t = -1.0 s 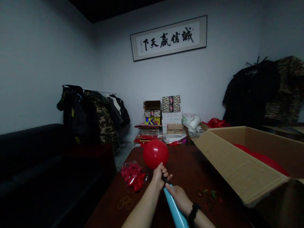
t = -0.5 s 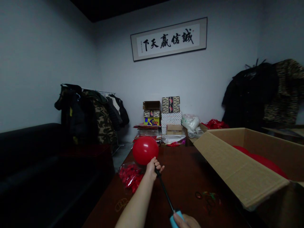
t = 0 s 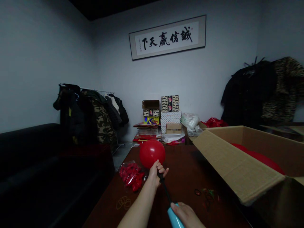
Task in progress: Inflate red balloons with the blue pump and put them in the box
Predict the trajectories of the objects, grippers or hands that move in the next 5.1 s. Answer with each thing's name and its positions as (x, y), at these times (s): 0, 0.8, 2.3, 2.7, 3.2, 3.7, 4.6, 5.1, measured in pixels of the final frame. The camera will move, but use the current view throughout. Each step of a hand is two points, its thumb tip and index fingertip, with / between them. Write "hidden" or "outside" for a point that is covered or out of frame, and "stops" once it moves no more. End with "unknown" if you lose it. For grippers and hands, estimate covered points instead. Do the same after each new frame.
red balloon: (152, 153) (141, 147) (150, 155) (154, 156) (146, 155) (148, 157) (149, 153) (148, 153)
blue hand pump: (174, 217) (169, 209) (171, 216) (169, 212) (173, 219) stops
left hand: (159, 160)/(157, 166) (153, 153)/(151, 159) (156, 160)/(154, 166) (162, 167)/(162, 173) (155, 159)/(155, 165) (156, 159)/(155, 165) (158, 157)/(157, 163) (157, 156)/(156, 163)

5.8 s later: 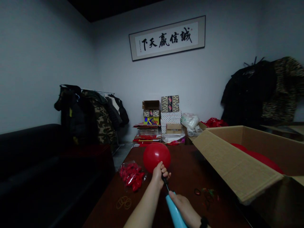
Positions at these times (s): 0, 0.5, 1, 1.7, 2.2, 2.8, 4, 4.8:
red balloon: (157, 157) (147, 144) (151, 153) (150, 153) (148, 151) (155, 152) (153, 147) (141, 149)
blue hand pump: (174, 211) (178, 217) (177, 216) (177, 216) (178, 220) (173, 210) (175, 205) (175, 216)
left hand: (162, 161)/(161, 168) (156, 153)/(155, 159) (160, 159)/(159, 165) (158, 156)/(157, 162) (158, 157)/(157, 164) (161, 161)/(160, 168) (162, 158)/(161, 165) (152, 155)/(151, 161)
right hand: (169, 192)/(172, 208) (178, 212)/(175, 219) (175, 201)/(174, 212) (174, 204)/(177, 220) unknown

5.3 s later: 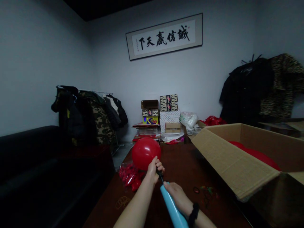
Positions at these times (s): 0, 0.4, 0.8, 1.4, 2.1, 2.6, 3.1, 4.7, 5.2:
red balloon: (146, 153) (152, 149) (140, 155) (149, 155) (152, 156) (145, 151) (150, 156) (147, 150) (155, 155)
blue hand pump: (172, 206) (169, 206) (173, 216) (173, 215) (174, 210) (175, 218) (172, 213) (174, 216) (170, 208)
left hand: (157, 156)/(156, 163) (156, 158)/(156, 165) (152, 156)/(151, 161) (158, 159)/(156, 166) (161, 160)/(160, 167) (155, 156)/(154, 162) (159, 161)/(157, 168) (157, 159)/(156, 166) (159, 161)/(158, 168)
right hand: (165, 181)/(166, 195) (163, 185)/(168, 200) (173, 209)/(174, 223) (171, 211)/(168, 213) (171, 193)/(173, 207) unknown

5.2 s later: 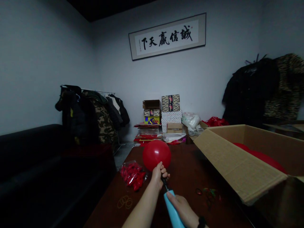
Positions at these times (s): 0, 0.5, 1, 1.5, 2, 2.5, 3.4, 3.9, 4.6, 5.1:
red balloon: (157, 155) (142, 154) (154, 157) (156, 151) (144, 151) (153, 156) (155, 158) (142, 152) (158, 151) (157, 154)
blue hand pump: (173, 210) (179, 221) (179, 219) (175, 207) (180, 219) (177, 220) (177, 214) (179, 220) (177, 209) (177, 211)
left hand: (161, 162)/(160, 169) (157, 159)/(156, 164) (159, 160)/(158, 166) (163, 160)/(162, 167) (157, 156)/(156, 162) (160, 159)/(158, 166) (163, 162)/(162, 169) (156, 157)/(154, 163) (167, 163)/(166, 170) (166, 160)/(165, 167)

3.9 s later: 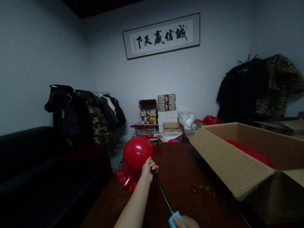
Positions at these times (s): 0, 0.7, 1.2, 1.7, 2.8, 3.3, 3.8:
red balloon: (138, 153) (153, 151) (153, 154) (150, 156) (160, 166) (154, 170) (159, 165)
blue hand pump: (174, 219) (172, 208) (172, 211) (178, 219) outside outside (174, 215)
left hand: (152, 157)/(150, 163) (163, 163)/(162, 170) (162, 160)/(161, 166) (160, 157)/(157, 162) (167, 174)/(166, 181) (165, 176)/(162, 184) (162, 169)/(159, 176)

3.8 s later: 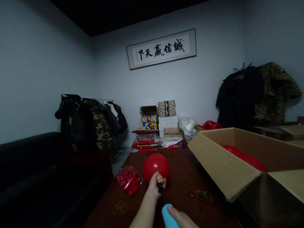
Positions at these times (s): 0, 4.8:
red balloon: (156, 168) (145, 164)
left hand: (159, 172)/(156, 178) (155, 167)/(155, 173)

